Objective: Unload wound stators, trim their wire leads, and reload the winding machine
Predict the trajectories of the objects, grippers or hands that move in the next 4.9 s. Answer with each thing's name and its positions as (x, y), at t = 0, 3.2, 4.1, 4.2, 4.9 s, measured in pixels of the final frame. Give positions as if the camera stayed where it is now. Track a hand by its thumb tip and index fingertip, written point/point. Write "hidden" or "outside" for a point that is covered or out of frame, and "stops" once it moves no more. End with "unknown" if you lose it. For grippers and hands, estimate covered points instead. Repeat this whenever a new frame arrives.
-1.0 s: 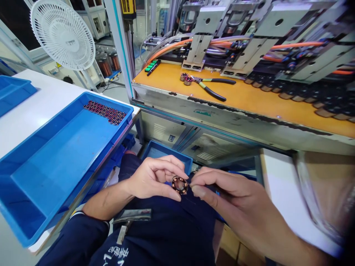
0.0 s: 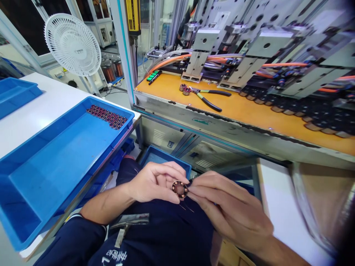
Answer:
small copper-wound stator: (179, 190) (179, 184) (176, 170) (176, 170) (183, 167)
left hand: (181, 208)/(188, 184) (168, 172)/(184, 184) (178, 182)/(174, 166) (177, 182)/(173, 167) (188, 184)/(184, 160)
right hand: (194, 191)/(188, 193) (193, 181)/(188, 183) (180, 175)/(183, 182) (180, 175)/(182, 180) (185, 171)/(185, 169)

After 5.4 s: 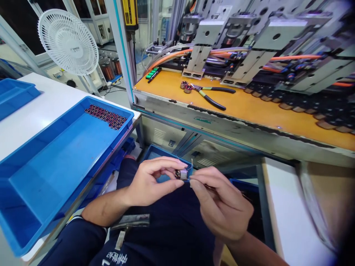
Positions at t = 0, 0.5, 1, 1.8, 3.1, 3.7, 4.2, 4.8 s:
small copper-wound stator: (181, 174) (179, 174) (171, 181) (155, 160) (165, 166) (168, 169) (167, 172) (165, 172)
green and black wire cutters: (207, 94) (207, 94) (207, 94) (230, 121) (187, 195) (197, 196) (191, 204) (188, 202)
left hand: (185, 185)/(187, 170) (182, 183)/(192, 175) (175, 187)/(185, 180) (159, 164)/(163, 160) (169, 170)/(174, 166) (169, 177)/(173, 162) (165, 178)/(171, 169) (163, 177)/(167, 169)
right hand: (190, 180)/(188, 182) (229, 189)/(224, 180) (189, 175)/(196, 190) (223, 133)/(228, 119) (185, 207)/(178, 183) (201, 219)/(191, 189) (198, 232)/(186, 196) (194, 228)/(183, 193)

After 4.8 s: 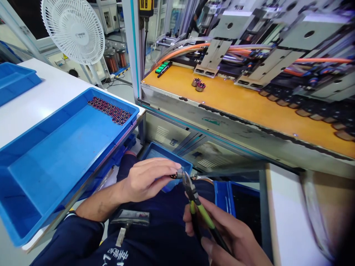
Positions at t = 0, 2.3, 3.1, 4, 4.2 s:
small copper-wound stator: (176, 174) (111, 117) hidden hidden hidden
small red-wound stator: (200, 86) (200, 86) (202, 82) (181, 155) (179, 170)
green and black wire cutters: (196, 206) (231, 89) (229, 89) (234, 92) (234, 92)
left hand: (173, 180)/(181, 173) (114, 115)/(112, 112) (205, 89)/(201, 74) (181, 164)/(175, 129) (180, 178)/(172, 141)
right hand: (203, 234)/(194, 198) (225, 94)/(231, 93) (225, 92)/(230, 89) (212, 158)/(208, 139) (203, 199)/(188, 199)

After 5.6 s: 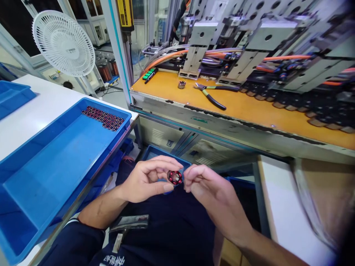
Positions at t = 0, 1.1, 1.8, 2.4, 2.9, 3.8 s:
small red-wound stator: (175, 177) (180, 197) (178, 194) (177, 195) (178, 200) (172, 187)
left hand: (175, 194)/(180, 172) (181, 209)/(186, 189) (179, 209)/(184, 185) (178, 226)/(185, 190) (176, 222)/(184, 198) (185, 210)/(187, 183)
right hand: (187, 180)/(187, 186) (178, 183)/(181, 186) (185, 188)/(190, 202) (187, 196)/(191, 210) (198, 211)/(192, 202) (195, 190)/(190, 194)

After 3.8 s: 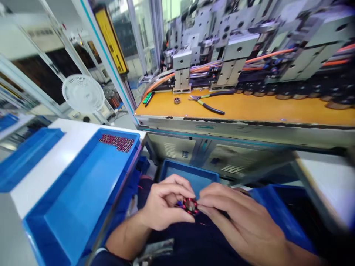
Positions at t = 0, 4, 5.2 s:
small red-wound stator: (190, 205) (178, 190) (190, 186)
left hand: (202, 228)/(197, 198) (178, 208)/(183, 189) (176, 179)/(180, 175)
right hand: (205, 204)/(201, 210) (199, 205)/(193, 206) (190, 193)/(188, 186)

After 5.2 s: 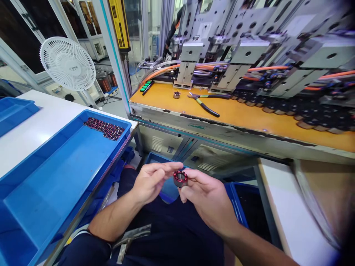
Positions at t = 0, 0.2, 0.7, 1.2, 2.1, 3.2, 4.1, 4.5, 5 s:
small red-wound stator: (180, 178) (187, 179) (182, 184) (171, 182) (167, 177) (164, 171) (164, 175) (165, 179) (162, 178)
green and black wire cutters: (204, 101) (204, 101) (204, 101) (204, 101) (204, 101) (190, 201) (194, 200) (199, 209) (191, 210)
left hand: (167, 171)/(170, 167) (173, 175)/(170, 161) (187, 196)/(190, 180) (174, 189)/(180, 183) (168, 185)/(174, 181) (167, 177)/(171, 172) (168, 186)/(163, 175) (167, 186)/(170, 173) (163, 184)/(164, 173)
right hand: (179, 185)/(178, 178) (187, 177)/(189, 175) (191, 193)/(190, 190) (238, 194)/(232, 191) (202, 107)/(207, 101) (192, 225)/(185, 190) (193, 213)/(184, 187) (206, 234)/(191, 198) (200, 246)/(182, 202)

